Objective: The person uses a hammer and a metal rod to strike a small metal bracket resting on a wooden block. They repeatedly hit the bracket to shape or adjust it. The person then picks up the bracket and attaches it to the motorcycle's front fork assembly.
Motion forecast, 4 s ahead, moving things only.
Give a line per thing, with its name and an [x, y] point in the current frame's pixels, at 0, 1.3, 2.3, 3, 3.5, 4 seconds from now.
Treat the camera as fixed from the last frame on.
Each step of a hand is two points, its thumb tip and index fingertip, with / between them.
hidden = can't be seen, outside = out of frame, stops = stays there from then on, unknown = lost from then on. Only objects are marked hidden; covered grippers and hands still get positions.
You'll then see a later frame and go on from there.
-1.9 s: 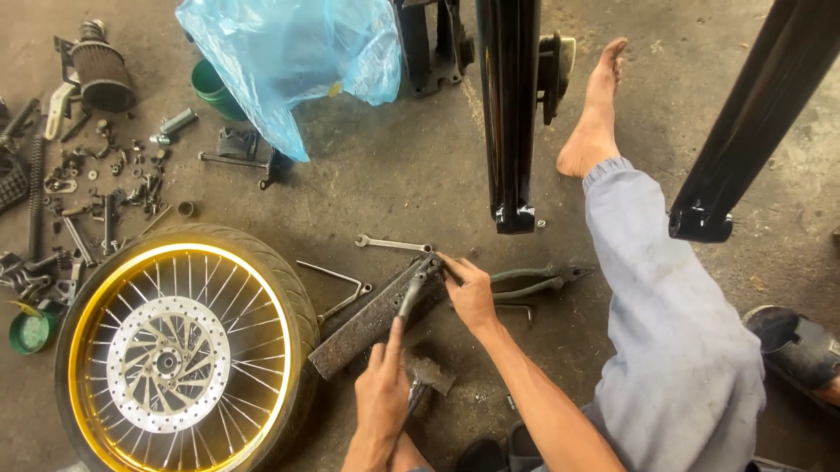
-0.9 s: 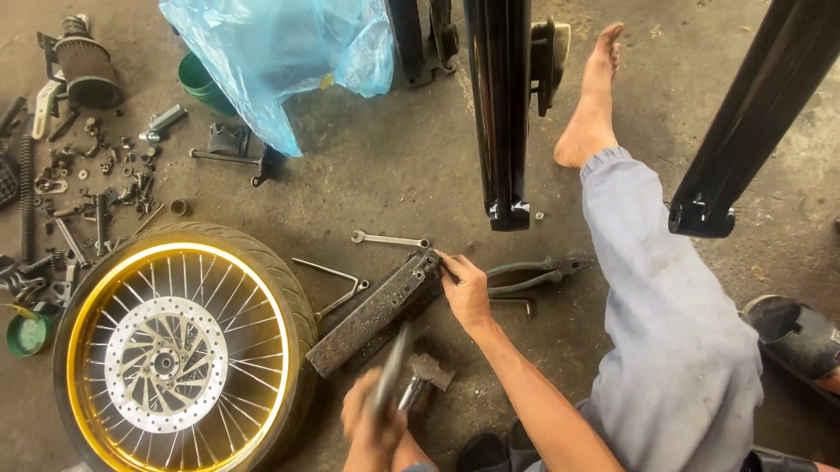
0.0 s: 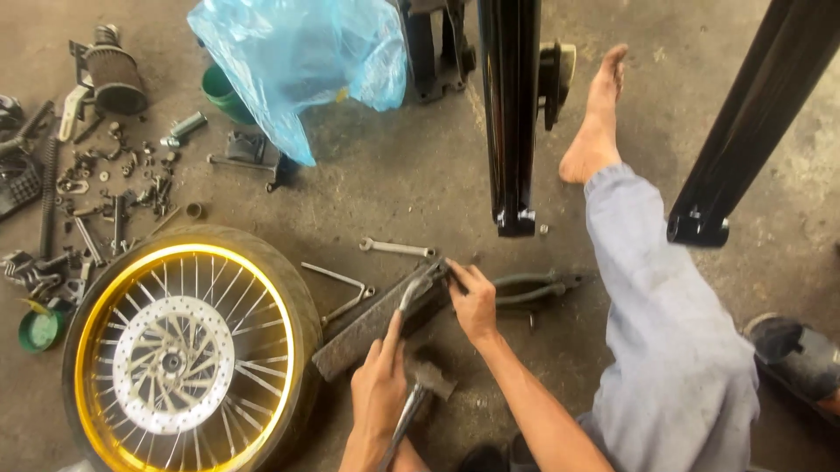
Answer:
black metal bracket: [432, 278] [428, 283] [414, 290] [403, 287] [398, 278] [392, 286]
L-shaped metal rod: [402, 315] [375, 335] [357, 352] [363, 352] [366, 340] [340, 351]
left hand: [401, 350]/[396, 313] [382, 370]/[372, 344] [367, 364]/[364, 347] [374, 367]/[364, 342] [376, 349]/[364, 322] [351, 362]/[338, 337]
right hand: [450, 279]/[446, 257] [451, 280]/[448, 258] [431, 291]/[435, 298] [422, 312]/[425, 293] [411, 295]/[417, 265] [413, 307]/[419, 282]

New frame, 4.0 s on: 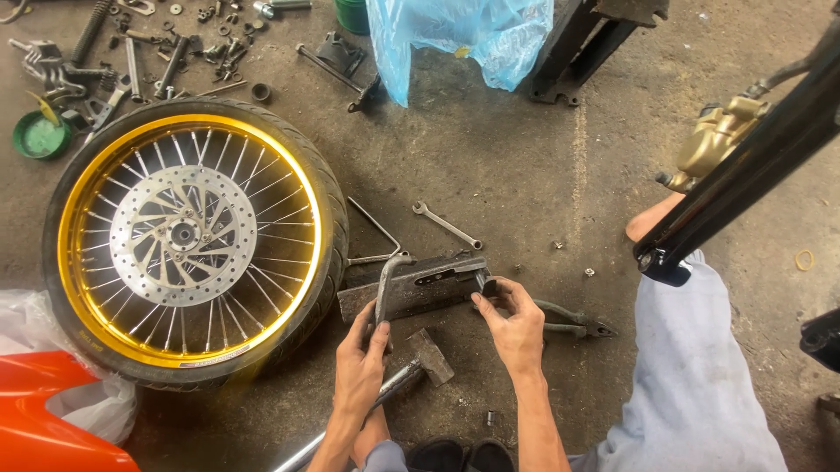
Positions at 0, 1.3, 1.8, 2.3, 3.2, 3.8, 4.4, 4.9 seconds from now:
L-shaped metal rod: [379, 315] [377, 333] [387, 340] [387, 339] [384, 336] [379, 337] [384, 335] [404, 341]
left hand: [389, 331]/[380, 300] [385, 351]/[375, 325] [395, 354]/[385, 328] [395, 353]/[385, 328] [391, 356]/[381, 330] [388, 357]/[376, 331] [393, 357]/[380, 330] [412, 361]/[401, 328]
right hand: [473, 303]/[487, 281] [473, 273]/[486, 267] [475, 275]/[484, 265] [476, 276]/[485, 267] [476, 281]/[484, 271] [469, 284]/[484, 268] [463, 298]/[486, 264] [471, 292]/[481, 261]

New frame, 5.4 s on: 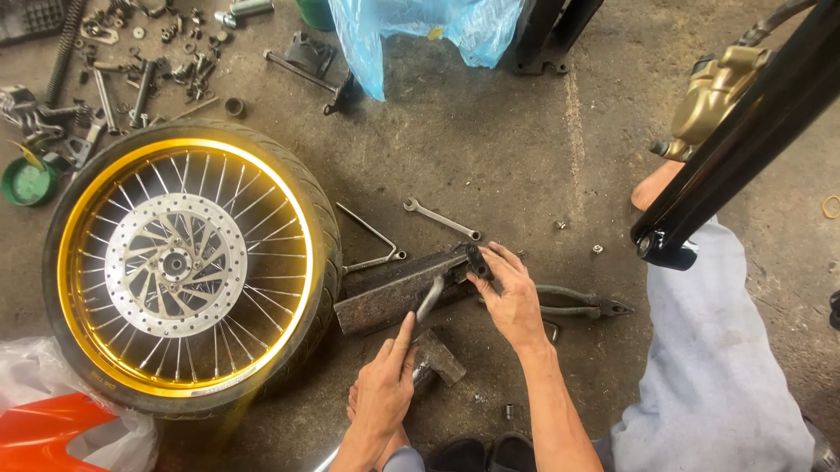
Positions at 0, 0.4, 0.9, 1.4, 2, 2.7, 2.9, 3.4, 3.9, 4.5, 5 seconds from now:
black metal bracket: [463, 266] [461, 265] [460, 265] [456, 265] [474, 298] [477, 344] [479, 346] [483, 348] [481, 343] [474, 338] [460, 337]
L-shaped metal rod: [415, 323] [445, 321] [455, 319] [438, 314] [325, 314] [213, 336] [219, 338] [224, 334] [227, 332] [233, 316] [226, 311]
left hand: [414, 355]/[409, 320] [414, 355]/[412, 318] [409, 361]/[406, 323] [393, 371]/[385, 333] [375, 364]/[358, 328] [379, 365]/[349, 330] [380, 365]/[354, 330] [381, 357]/[357, 324] [380, 361]/[357, 333] [383, 359]/[356, 325] [376, 341]/[355, 313]
right hand: [466, 281]/[472, 250] [463, 281]/[469, 252] [463, 279]/[471, 249] [463, 279]/[474, 248] [489, 321]/[489, 290] [540, 367]/[520, 342] [533, 375]/[518, 347] [560, 362]/[533, 343] [534, 359]/[530, 312] [504, 375]/[518, 329] [498, 374]/[521, 317]

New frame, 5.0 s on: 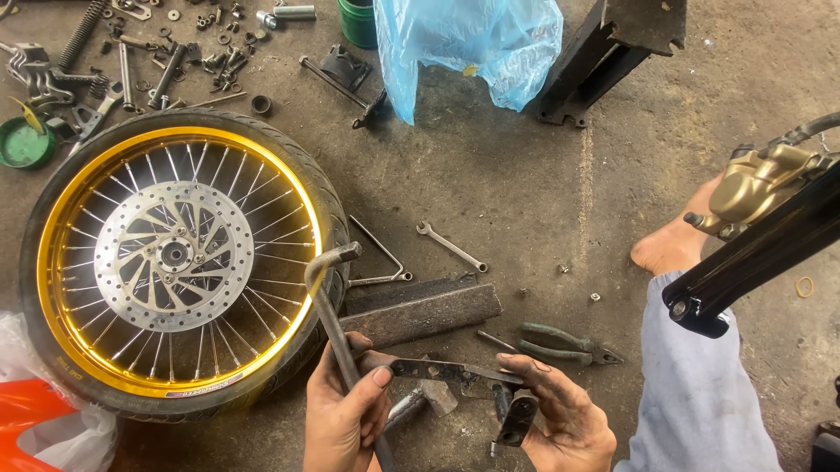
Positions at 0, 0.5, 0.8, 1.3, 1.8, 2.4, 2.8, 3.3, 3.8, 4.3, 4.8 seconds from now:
black metal bracket: [471, 382] [472, 382] [478, 369] [613, 351] outside outside outside outside outside outside outside
L-shaped metal rod: [341, 349] [344, 353] [368, 323] [493, 386] [651, 444] hidden hidden hidden hidden hidden hidden
left hand: [386, 375]/[365, 342] [389, 369]/[375, 342] [420, 334]/[404, 301] [436, 388]/[434, 373] unknown
right hand: [503, 425]/[536, 371] [496, 421]/[513, 375] [491, 408]/[494, 370] [677, 389]/[625, 363] outside outside outside outside outside outside outside

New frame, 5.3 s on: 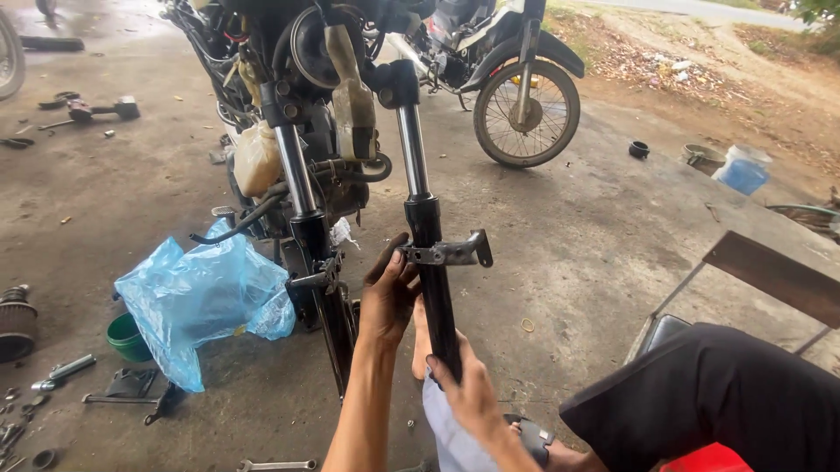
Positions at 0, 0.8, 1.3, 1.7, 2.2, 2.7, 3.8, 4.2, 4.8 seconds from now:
black metal bracket: [448, 253] [438, 273] [446, 266] [446, 266] [440, 268] [451, 266] [446, 262] [442, 265] [425, 410]
black front fork leg: [436, 291] [450, 301] [451, 294] [451, 293] [450, 294] [449, 303] stops
left hand: [400, 258]/[405, 235] [408, 267]/[423, 247] [414, 256]/[426, 238] [410, 257]/[426, 238] [411, 257]/[427, 241] [418, 258]/[426, 243] [418, 255]/[431, 244] [415, 254]/[427, 244] [387, 420]/[371, 364]
right hand: [432, 359]/[440, 335] [447, 382]/[474, 347] [449, 380]/[474, 343] [448, 380]/[473, 343] [448, 380]/[473, 344] [452, 351]/[491, 305] [460, 309]/[455, 251] [454, 316]/[455, 243] [452, 450]/[452, 386]

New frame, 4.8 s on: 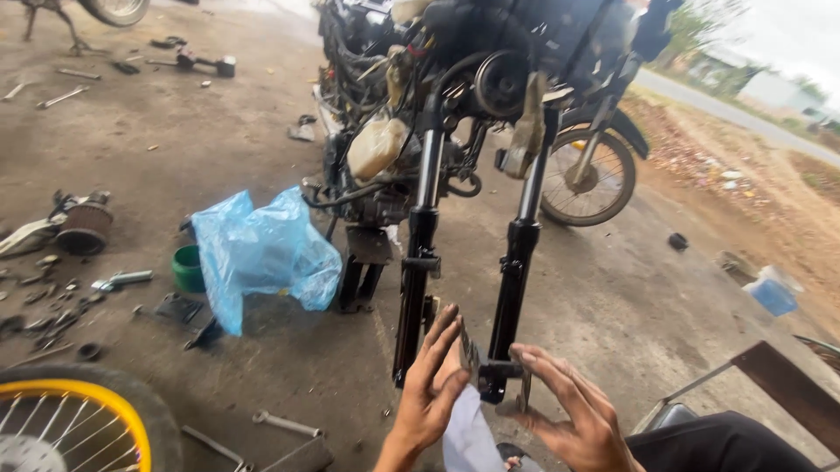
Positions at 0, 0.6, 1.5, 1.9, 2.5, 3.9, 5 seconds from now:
black metal bracket: [497, 372] outside [265, 451] [261, 435] [290, 449] [274, 456] [292, 462]
left hand: [466, 370]/[465, 322] outside [244, 461]/[252, 456] [228, 443]/[242, 441] [270, 441]/[279, 441] [253, 442]/[244, 451] outside
right hand: [505, 419]/[526, 359] outside/[363, 437] [272, 452]/[284, 446] [293, 429]/[291, 416] [291, 466]/[304, 419] [303, 464]/[304, 454] [314, 447]/[314, 463]

